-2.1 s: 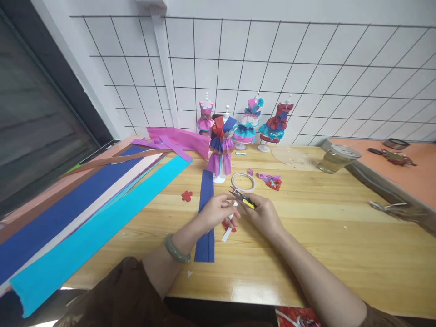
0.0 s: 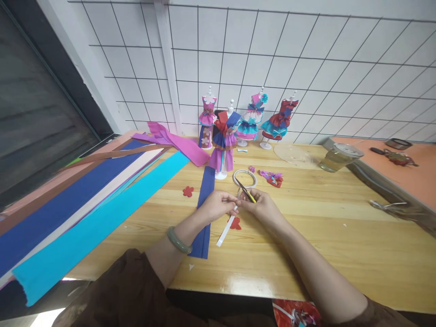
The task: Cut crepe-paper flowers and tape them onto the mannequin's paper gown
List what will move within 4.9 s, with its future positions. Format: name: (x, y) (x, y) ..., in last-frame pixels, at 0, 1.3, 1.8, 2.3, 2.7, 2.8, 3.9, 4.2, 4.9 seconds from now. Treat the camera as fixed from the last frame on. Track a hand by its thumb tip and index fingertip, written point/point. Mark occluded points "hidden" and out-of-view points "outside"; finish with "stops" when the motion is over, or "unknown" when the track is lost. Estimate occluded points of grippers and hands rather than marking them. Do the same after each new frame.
yellow and black snips: (247, 192) (244, 203) (246, 203) (245, 198) (244, 204) (245, 204) (244, 205) (243, 203) (271, 192)
left hand: (237, 206)/(241, 205) (242, 208)/(242, 200) (241, 208)/(241, 200) (241, 201)/(239, 201) (239, 200)/(238, 201) (239, 200)/(239, 201) (241, 201)/(241, 204) (238, 196)/(236, 197) (233, 191)/(231, 191)
right hand: (237, 201)/(242, 200) (251, 208)/(255, 218) (250, 207)/(256, 218) (252, 202)/(256, 213) (252, 208)/(258, 218) (251, 208)/(256, 218) (249, 208)/(252, 218) (249, 208)/(250, 215) (269, 193)/(277, 199)

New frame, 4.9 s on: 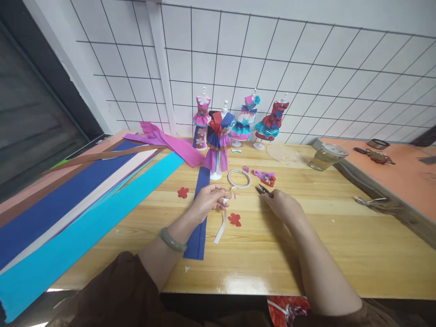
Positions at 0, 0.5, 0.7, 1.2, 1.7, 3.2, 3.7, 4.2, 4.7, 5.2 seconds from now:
yellow and black snips: (264, 191) (276, 202) stops
red paper flower: (234, 219) (234, 219) (234, 219) (234, 219) (231, 215) (233, 206) (238, 214) (237, 212) (233, 205) (228, 199)
left hand: (228, 192)/(226, 192) (224, 187)/(222, 187) (217, 184)/(216, 184) (211, 178)/(209, 177) (216, 182)/(217, 181) (235, 206)/(230, 181) (238, 215)/(240, 189) (237, 214)/(239, 189) (234, 206)/(234, 185) (230, 198)/(230, 186)
right hand: (263, 193)/(270, 198) (240, 189)/(237, 190) (242, 189)/(240, 191) (245, 189)/(242, 186) (234, 214)/(230, 210) (239, 194)/(235, 195) (241, 193)/(239, 197) (241, 193)/(238, 197) (242, 195)/(238, 197) (242, 193)/(237, 191)

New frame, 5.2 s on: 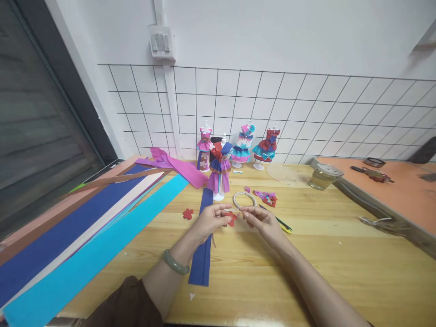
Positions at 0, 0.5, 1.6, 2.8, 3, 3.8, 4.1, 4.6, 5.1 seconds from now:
red paper flower: (231, 219) (228, 214) (220, 207) (202, 199) (205, 197) (207, 197) (207, 190) (235, 184) (238, 184)
mannequin in red, blue and purple paper gown: (220, 168) (220, 168) (217, 168) (228, 159) (234, 176) (234, 195) stops
left hand: (234, 219)/(233, 207) (229, 212)/(230, 211) (224, 204)/(222, 205) (201, 195)/(202, 193) (203, 196)/(206, 192) (205, 197)/(209, 192) (209, 190)/(209, 184) (236, 190)/(239, 176) (237, 189)/(241, 177)
right hand: (244, 214)/(239, 211) (242, 211)/(238, 209) (222, 168)/(222, 168) (235, 124)/(241, 106) (239, 137)/(245, 119) (250, 160)/(251, 143) (272, 176)/(270, 167) (246, 199)/(240, 195) (242, 191)/(237, 193)

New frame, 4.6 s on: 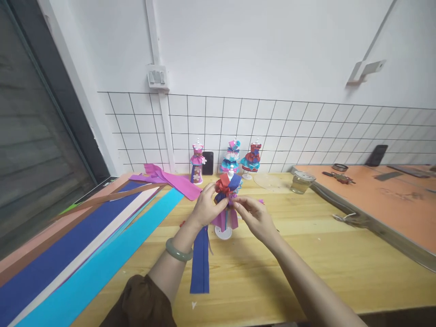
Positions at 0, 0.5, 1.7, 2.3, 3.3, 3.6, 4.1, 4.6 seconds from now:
red paper flower: (227, 193) (229, 193) (232, 194) (231, 194) (221, 192) (219, 192) (213, 193) (207, 193)
left hand: (228, 198)/(229, 186) (229, 197)/(231, 187) (229, 197)/(231, 193) (229, 196)/(231, 188) (222, 198)/(220, 187) (222, 196)/(220, 189) (223, 197)/(220, 189) (207, 194)/(208, 188)
right hand: (236, 205)/(231, 202) (232, 199)/(228, 201) (235, 197)/(241, 205) (236, 195)/(234, 194) (237, 212)/(236, 203) (238, 193)/(244, 174) (229, 170)/(228, 174) (232, 170)/(229, 176)

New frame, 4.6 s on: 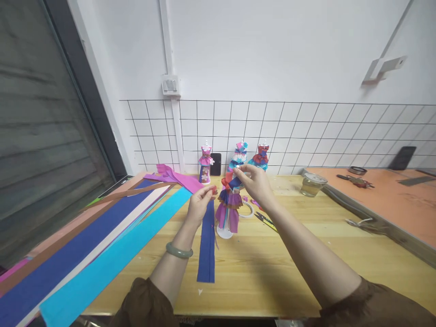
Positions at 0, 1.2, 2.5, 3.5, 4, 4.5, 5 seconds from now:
red paper flower: (214, 191) (225, 190) (227, 189) (243, 178) (235, 166) (223, 170) (225, 169)
mannequin in red, blue and purple paper gown: (230, 201) (231, 201) (230, 202) (238, 193) (233, 177) (222, 180) (224, 180)
left hand: (213, 191)/(215, 186) (233, 195)/(230, 193) (231, 195)/(224, 188) (186, 195)/(188, 199) (188, 198)/(186, 197) (190, 205)/(189, 204) unknown
right hand: (237, 169)/(235, 175) (236, 169)/(235, 174) (237, 168)/(237, 175) (244, 161)/(246, 165) (237, 148)/(239, 154) (224, 155)/(226, 159) (227, 155)/(228, 158)

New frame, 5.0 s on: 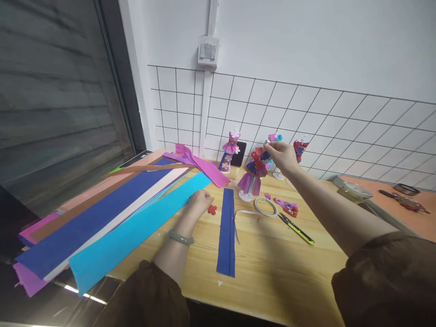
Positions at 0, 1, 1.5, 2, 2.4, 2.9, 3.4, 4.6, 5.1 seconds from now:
mannequin in red, blue and purple paper gown: (254, 173) (251, 174) (252, 173) (252, 173) (252, 174) (251, 177) (257, 179) (260, 180) (263, 179)
right hand: (265, 145)/(264, 149) (261, 146)/(265, 152) (260, 144)/(264, 152) (263, 141)/(262, 151) (260, 143)/(261, 150) (261, 143)/(265, 155) (263, 148)/(264, 159) (272, 174)/(268, 164) (263, 172)/(260, 165)

